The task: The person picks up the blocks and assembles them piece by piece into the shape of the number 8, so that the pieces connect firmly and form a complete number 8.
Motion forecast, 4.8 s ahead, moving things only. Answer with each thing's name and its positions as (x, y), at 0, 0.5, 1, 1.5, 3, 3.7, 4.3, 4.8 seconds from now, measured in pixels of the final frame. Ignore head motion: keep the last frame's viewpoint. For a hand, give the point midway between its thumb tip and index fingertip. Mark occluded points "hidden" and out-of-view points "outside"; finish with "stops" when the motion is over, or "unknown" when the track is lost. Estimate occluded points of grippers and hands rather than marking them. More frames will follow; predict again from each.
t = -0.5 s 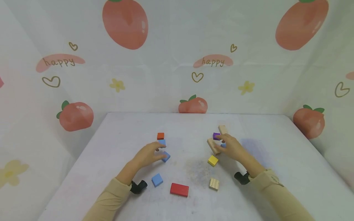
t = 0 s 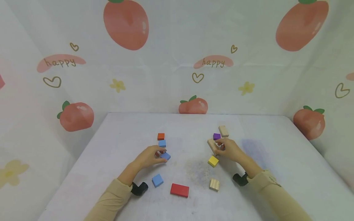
long plain wooden block: (213, 146) (213, 147) (213, 146) (210, 147) (198, 147) (195, 148) stops
right hand: (215, 148) (214, 149) (214, 150) (213, 149) (200, 148) (198, 148) (198, 149) (202, 150)

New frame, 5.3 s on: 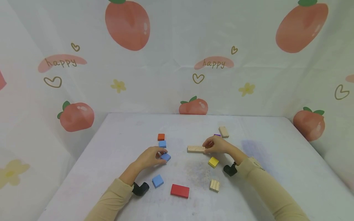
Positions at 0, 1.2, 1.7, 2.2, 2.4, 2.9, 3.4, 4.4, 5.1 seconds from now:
small blue square block: (166, 158) (169, 149) (174, 145) (178, 145) (180, 145) (182, 144) stops
left hand: (165, 159) (168, 150) (172, 146) (177, 146) (178, 146) (180, 145) stops

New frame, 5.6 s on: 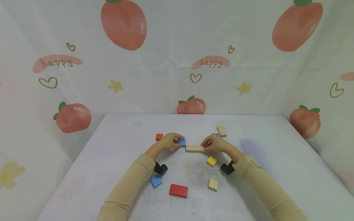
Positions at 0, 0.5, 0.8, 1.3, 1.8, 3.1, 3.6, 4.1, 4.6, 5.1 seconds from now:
small blue square block: hidden hidden hidden (161, 145) (161, 145) (161, 145) (161, 145) (163, 146) (168, 147) (172, 148)
left hand: (181, 143) (178, 141) (173, 140) (163, 140) (157, 143) (157, 146) (157, 146) (159, 147) (164, 148) (168, 149)

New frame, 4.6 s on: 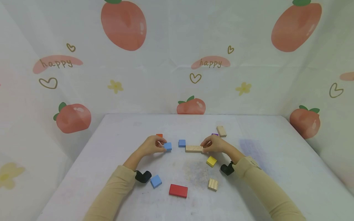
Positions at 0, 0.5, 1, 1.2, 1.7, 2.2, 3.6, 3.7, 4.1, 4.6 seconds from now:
small blue square block: (168, 147) (171, 148) (173, 147) (175, 147) (180, 149) (182, 152) stops
left hand: (164, 148) (168, 149) (170, 149) (172, 148) (176, 151) (178, 153) (179, 155) stops

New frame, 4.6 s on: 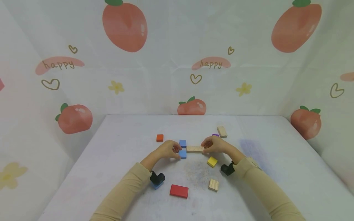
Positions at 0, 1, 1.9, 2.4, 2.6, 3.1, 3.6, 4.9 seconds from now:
small blue square block: hidden hidden (224, 147) (224, 147) (224, 147) (224, 147) (222, 147) (213, 145)
right hand: (201, 151) (210, 146) (223, 144) (225, 149) (225, 149) (225, 149) (223, 149) (215, 146)

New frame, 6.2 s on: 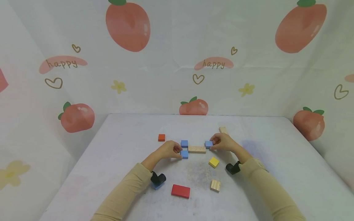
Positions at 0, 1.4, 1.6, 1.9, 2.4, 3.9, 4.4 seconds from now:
right hand: (210, 146) (209, 147) (209, 146) (209, 147) (210, 147) (215, 163) (214, 165)

